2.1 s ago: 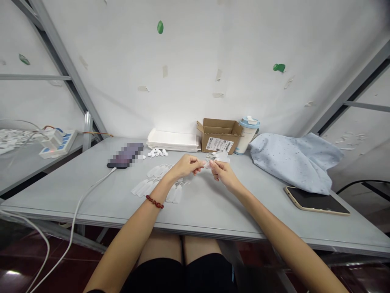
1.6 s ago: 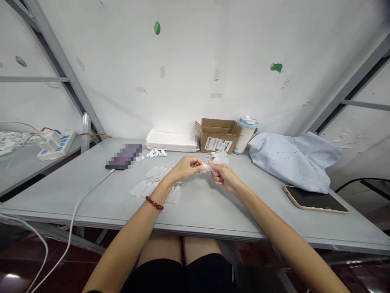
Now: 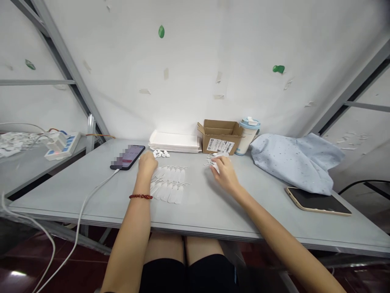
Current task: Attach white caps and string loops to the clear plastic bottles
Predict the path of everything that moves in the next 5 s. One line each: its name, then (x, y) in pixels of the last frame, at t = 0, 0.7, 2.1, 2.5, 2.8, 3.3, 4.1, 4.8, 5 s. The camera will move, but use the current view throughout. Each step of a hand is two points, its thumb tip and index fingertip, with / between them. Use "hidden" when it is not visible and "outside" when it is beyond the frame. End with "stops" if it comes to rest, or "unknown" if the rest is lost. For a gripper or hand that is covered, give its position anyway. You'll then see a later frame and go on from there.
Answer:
clear plastic bottle with string loop: (214, 166) (224, 167) (224, 167) (224, 167) (224, 167) (224, 167) hidden hidden hidden
clear plastic bottle with string loop: hidden (135, 190) (203, 163) (204, 161) (199, 163) (199, 164) (200, 164) stops
small white cap: hidden hidden (187, 156) (187, 157) (191, 162) (192, 165) (194, 166) stops
left hand: (156, 163)/(155, 159) (151, 160)/(146, 164) (188, 154)/(190, 157) (189, 156)/(190, 159) (193, 161)/(196, 162) (196, 163)/(194, 169) (197, 166)/(195, 172) (199, 161)/(197, 176) (199, 163)/(195, 177)
right hand: (212, 167)/(210, 161) (141, 189)/(134, 191) (205, 168)/(208, 167) (207, 163)/(207, 168) (205, 165)/(205, 172) (204, 165)/(204, 173) (206, 164)/(205, 174) (204, 170)/(202, 167) (204, 171)/(201, 167)

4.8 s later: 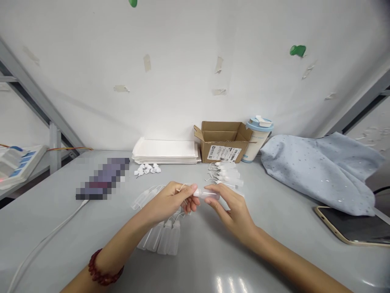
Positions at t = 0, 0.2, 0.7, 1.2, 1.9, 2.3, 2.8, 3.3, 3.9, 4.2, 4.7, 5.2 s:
clear plastic bottle with string loop: (207, 194) (206, 195) (205, 195) (207, 193) (206, 197) (209, 185) (224, 184) (228, 198) (228, 203) (229, 206) stops
small white cap: (196, 192) (197, 194) (198, 194) (198, 193) (200, 196) (202, 183) (217, 182) (223, 196) (221, 200) stops
left hand: (200, 186)/(199, 208) (200, 188)/(196, 209) (200, 196)/(198, 205) (201, 188)/(194, 206) (204, 196)/(198, 207) (180, 182)/(180, 186) unknown
right hand: (209, 198)/(205, 192) (209, 200)/(204, 193) (209, 192)/(206, 200) (209, 191)/(205, 194) (211, 188)/(211, 202) (214, 184)/(210, 187) (221, 180)/(216, 175) (224, 180)/(219, 179) (214, 187)/(209, 182) (164, 218)/(160, 217) (115, 234)/(124, 243) (116, 238)/(125, 245)

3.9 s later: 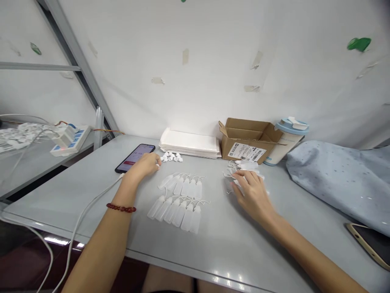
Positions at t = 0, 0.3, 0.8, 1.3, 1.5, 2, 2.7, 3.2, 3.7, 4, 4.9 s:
clear plastic bottle with string loop: (156, 208) (156, 208) hidden hidden hidden (171, 199) (225, 186) (235, 185) (223, 186) (222, 189) (220, 191)
small white cap: hidden hidden hidden hidden hidden (176, 156) (210, 178) (211, 183) (212, 180) (213, 183) (213, 186)
left hand: (157, 167)/(160, 167) (161, 167)/(160, 168) (164, 166)/(158, 168) (165, 165)/(158, 167) (166, 164)/(159, 167) (180, 156)/(175, 157) (216, 182)/(213, 181) (213, 186)/(216, 182) (214, 183)/(216, 180) (216, 186)/(217, 187) (217, 185)/(209, 194)
right hand: (234, 183)/(230, 177) (188, 200)/(184, 199) (148, 205)/(154, 214) (148, 208)/(155, 216) (146, 207)/(150, 215) (173, 207)/(167, 209) (234, 193)/(233, 190) (232, 188)/(238, 187) (231, 186)/(234, 194) (231, 186)/(233, 195) (224, 190)/(222, 201)

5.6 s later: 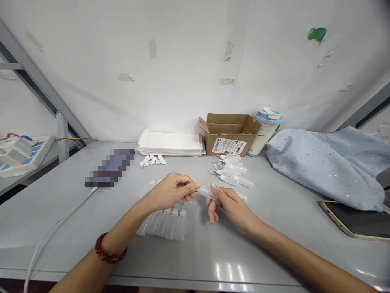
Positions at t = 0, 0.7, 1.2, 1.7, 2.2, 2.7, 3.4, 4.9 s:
clear plastic bottle with string loop: (207, 193) (206, 189) (206, 188) (207, 189) (206, 190) (205, 191) (206, 189) (220, 174)
small white cap: (198, 189) (197, 186) (198, 186) (198, 188) (198, 189) (198, 190) (199, 187) (216, 171)
left hand: (200, 186)/(194, 198) (200, 184)/(194, 193) (201, 186)/(197, 193) (201, 185)/(195, 200) (201, 185)/(195, 198) (202, 184)/(191, 202) (201, 183)/(195, 200) (163, 168)/(169, 168)
right hand: (211, 182)/(208, 206) (206, 193)/(206, 201) (208, 189)/(205, 195) (211, 189)/(208, 195) (207, 194)/(203, 188) (207, 197)/(202, 191) (210, 195)/(204, 185) (223, 169)/(221, 163)

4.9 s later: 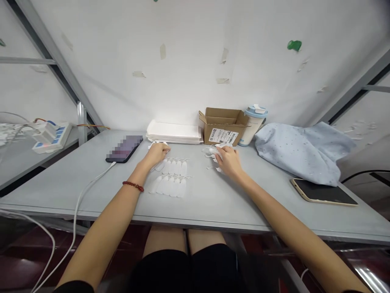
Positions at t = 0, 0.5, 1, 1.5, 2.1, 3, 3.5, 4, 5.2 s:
clear plastic bottle with string loop: (215, 159) (217, 159) (208, 167) (208, 167) hidden hidden hidden hidden hidden
clear plastic bottle with string loop: (182, 188) (182, 188) (182, 188) (187, 189) (196, 167) (203, 167) (200, 164) stops
small white cap: (212, 156) (208, 161) (202, 167) (202, 167) hidden hidden hidden hidden hidden
small white cap: hidden (169, 147) (179, 149) (183, 151) (191, 158) (193, 160) (193, 161) (194, 161) (194, 165)
left hand: (168, 152)/(172, 153) (172, 148)/(171, 146) (184, 151)/(179, 148) (187, 151)/(184, 151) (193, 160)/(192, 158) (193, 162)/(194, 160) (194, 159)/(194, 159) (195, 161)/(195, 163) (196, 165)/(194, 169)
right hand: (217, 155)/(216, 151) (216, 156)/(215, 154) (188, 192)/(180, 187) (187, 192)/(186, 191) (196, 176)/(193, 174) (204, 166)/(201, 166) (204, 163)/(204, 163) (204, 163)/(204, 162) (200, 167)/(202, 166)

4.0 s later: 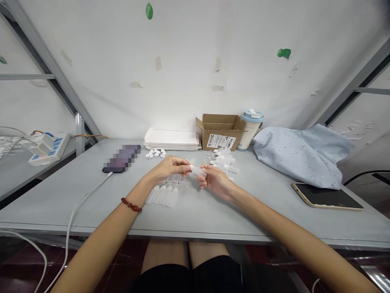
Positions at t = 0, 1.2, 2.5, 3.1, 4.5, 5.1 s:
small white cap: (191, 168) (191, 171) (193, 170) (194, 169) (186, 175) (193, 174)
left hand: (193, 168)/(193, 170) (194, 172)/(191, 176) (196, 169)/(190, 178) (197, 169)/(191, 176) (161, 151)/(163, 155) (161, 160)/(166, 157)
right hand: (202, 169)/(202, 169) (198, 173)/(200, 173) (199, 171)/(197, 173) (201, 167)/(206, 178) (193, 175)/(188, 169) (201, 174)/(197, 172)

